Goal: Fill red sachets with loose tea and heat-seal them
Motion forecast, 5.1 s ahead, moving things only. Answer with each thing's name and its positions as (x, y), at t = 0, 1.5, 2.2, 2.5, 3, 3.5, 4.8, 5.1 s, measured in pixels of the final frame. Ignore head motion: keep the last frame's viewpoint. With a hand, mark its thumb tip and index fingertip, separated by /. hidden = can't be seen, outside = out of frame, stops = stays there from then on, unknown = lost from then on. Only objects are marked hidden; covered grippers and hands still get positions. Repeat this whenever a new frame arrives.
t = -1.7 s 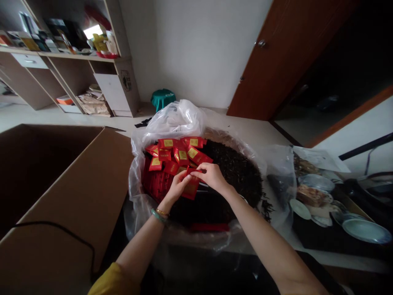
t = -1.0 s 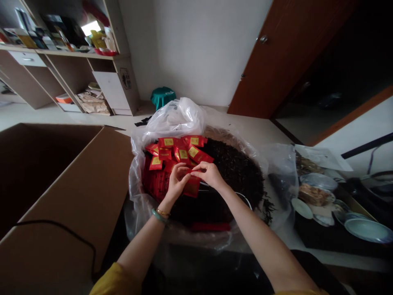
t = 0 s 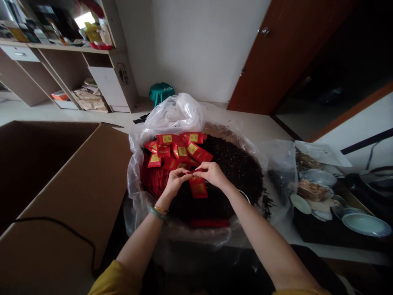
red tea sachet: (198, 185) (187, 177) (190, 184) (190, 185) (190, 184) (191, 186) stops
black handheld heat sealer: hidden (202, 184) (200, 173) (195, 171) (196, 168) (195, 170) (199, 173) (198, 173)
left hand: (193, 175)/(188, 174) (193, 175)/(193, 172) (198, 183)/(199, 179) (198, 182)/(198, 182) (196, 177)/(196, 177) (197, 178)/(197, 178) (200, 181)/(198, 177) (201, 185)/(199, 182)
right hand: (192, 173)/(193, 172) (201, 191)/(200, 177) (198, 183)/(196, 164) (193, 178)/(190, 170) (195, 175)/(192, 166) (194, 175)/(194, 169) (196, 180)/(196, 172) (196, 180)/(196, 172)

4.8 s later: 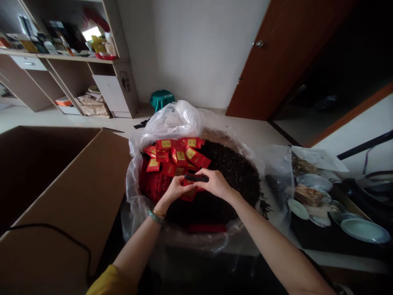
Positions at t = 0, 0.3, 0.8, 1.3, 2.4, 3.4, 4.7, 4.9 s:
red tea sachet: (189, 190) (189, 192) (186, 191) (185, 187) (191, 158) hidden hidden hidden
black handheld heat sealer: (196, 178) (195, 178) (196, 174) (202, 194) (201, 202) stops
left hand: (197, 185)/(196, 182) (199, 189)/(197, 186) (193, 180)/(191, 176) (181, 171)/(183, 176) (185, 175)/(180, 162) (198, 179)/(202, 178) (193, 180)/(192, 182) (194, 182)/(194, 184)
right hand: (194, 184)/(194, 177) (194, 184)/(194, 177) (193, 184)/(195, 172) (199, 196)/(199, 188) (198, 229)/(196, 227) (204, 183)/(202, 174) (205, 182)/(207, 184) (200, 187)/(197, 188)

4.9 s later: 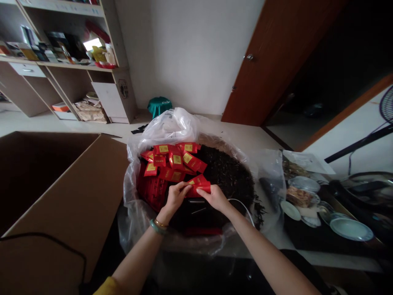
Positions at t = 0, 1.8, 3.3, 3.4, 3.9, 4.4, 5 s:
red tea sachet: (193, 189) (182, 184) (178, 183) (178, 184) (183, 187) (187, 186) (189, 186)
red tea sachet: (202, 182) (202, 182) (191, 158) (197, 165) stops
left hand: (191, 185)/(191, 188) (191, 187)/(185, 177) (186, 184)/(177, 175) (186, 184)/(178, 173) (182, 180)/(190, 179) (183, 181)/(187, 179) (192, 190)/(189, 178)
right hand: (197, 190)/(194, 191) (193, 167)/(185, 182) (182, 151)/(184, 142) (181, 160)/(179, 161) (186, 185)/(188, 187) (186, 191)/(191, 192) (186, 184)/(185, 192)

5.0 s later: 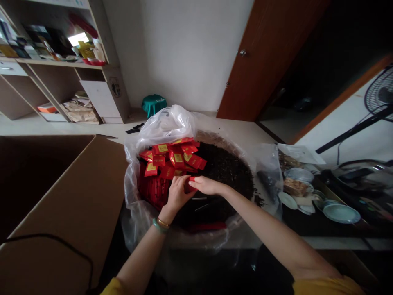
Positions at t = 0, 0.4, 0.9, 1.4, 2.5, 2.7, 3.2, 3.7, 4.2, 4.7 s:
handful of loose tea leaves: hidden hidden hidden hidden hidden hidden (193, 169) (188, 177) hidden hidden
left hand: (194, 187)/(191, 176) (196, 191)/(191, 180) (196, 192)/(190, 176) (193, 190)/(190, 187) (188, 184)/(184, 182) (189, 185)/(184, 182) (189, 186)/(185, 181) (190, 185)/(185, 178) (189, 186)/(181, 174) (190, 188)/(182, 171)
right hand: (188, 182)/(187, 189) (184, 176)/(185, 187) (183, 171)/(192, 192) (197, 161)/(191, 179) (191, 194)/(186, 180) (197, 190)/(191, 183) (193, 176)/(188, 170) (190, 177)/(182, 175) (192, 187)/(188, 186) (186, 190)/(184, 189)

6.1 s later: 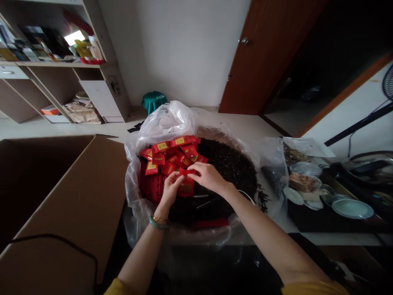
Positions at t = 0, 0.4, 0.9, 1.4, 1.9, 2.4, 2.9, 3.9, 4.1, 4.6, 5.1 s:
black handheld heat sealer: (202, 200) (202, 200) (202, 200) (202, 200) (202, 200) (202, 200) (202, 200) (206, 188) (206, 173) (188, 176) (190, 177)
red tea sachet: (186, 184) (185, 191) (185, 186) (183, 186) (183, 184) (188, 189) (188, 192) (184, 185) (185, 187) (186, 192) (186, 193)
left hand: (184, 176)/(182, 176) (185, 176)/(184, 176) (192, 181)/(188, 178) (180, 174)/(178, 175) (180, 175)/(178, 174) (185, 177)/(187, 177) (188, 178)/(187, 175) (191, 182)/(190, 178) (192, 183)/(191, 180) (194, 187)/(192, 186) (194, 187)/(192, 184)
right hand: (188, 174)/(185, 172) (189, 177)/(187, 177) (188, 176)/(187, 176) (187, 177)/(187, 167) (187, 176)/(190, 175) (187, 177)/(187, 176) (188, 178)/(190, 179) (208, 198)/(204, 185) (208, 171)/(204, 171) (187, 180)/(189, 175) (189, 183)/(190, 174)

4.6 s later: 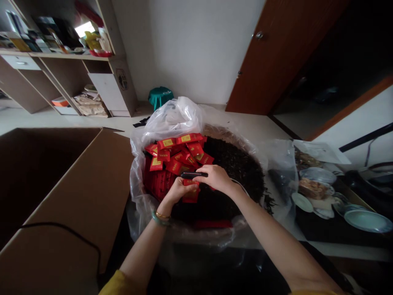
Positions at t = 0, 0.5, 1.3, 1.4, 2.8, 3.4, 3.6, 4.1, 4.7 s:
black handheld heat sealer: (194, 175) (195, 176) (194, 176) (195, 177) (207, 193) (204, 198) stops
red tea sachet: (190, 191) (191, 191) (189, 189) (189, 189) (186, 186) (188, 167) (181, 144) (178, 141) (178, 141)
red tea sachet: (215, 178) (215, 178) (215, 178) (215, 178) (215, 178) (215, 178) (215, 178) (210, 178) (208, 163)
left hand: (199, 186)/(196, 185) (199, 187)/(197, 183) (191, 177)/(190, 173) (191, 177)/(190, 174) (183, 171)/(183, 173) (169, 168)/(172, 159) (166, 170)/(162, 164) (188, 174)/(186, 172) (193, 179)/(187, 166)
right hand: (192, 179)/(194, 173) (194, 181)/(195, 173) (194, 180)/(195, 176) (194, 181)/(194, 176) (209, 201)/(208, 190) (199, 156)/(198, 159) (195, 143)/(194, 142) (207, 182)/(213, 173) (207, 168)/(205, 159)

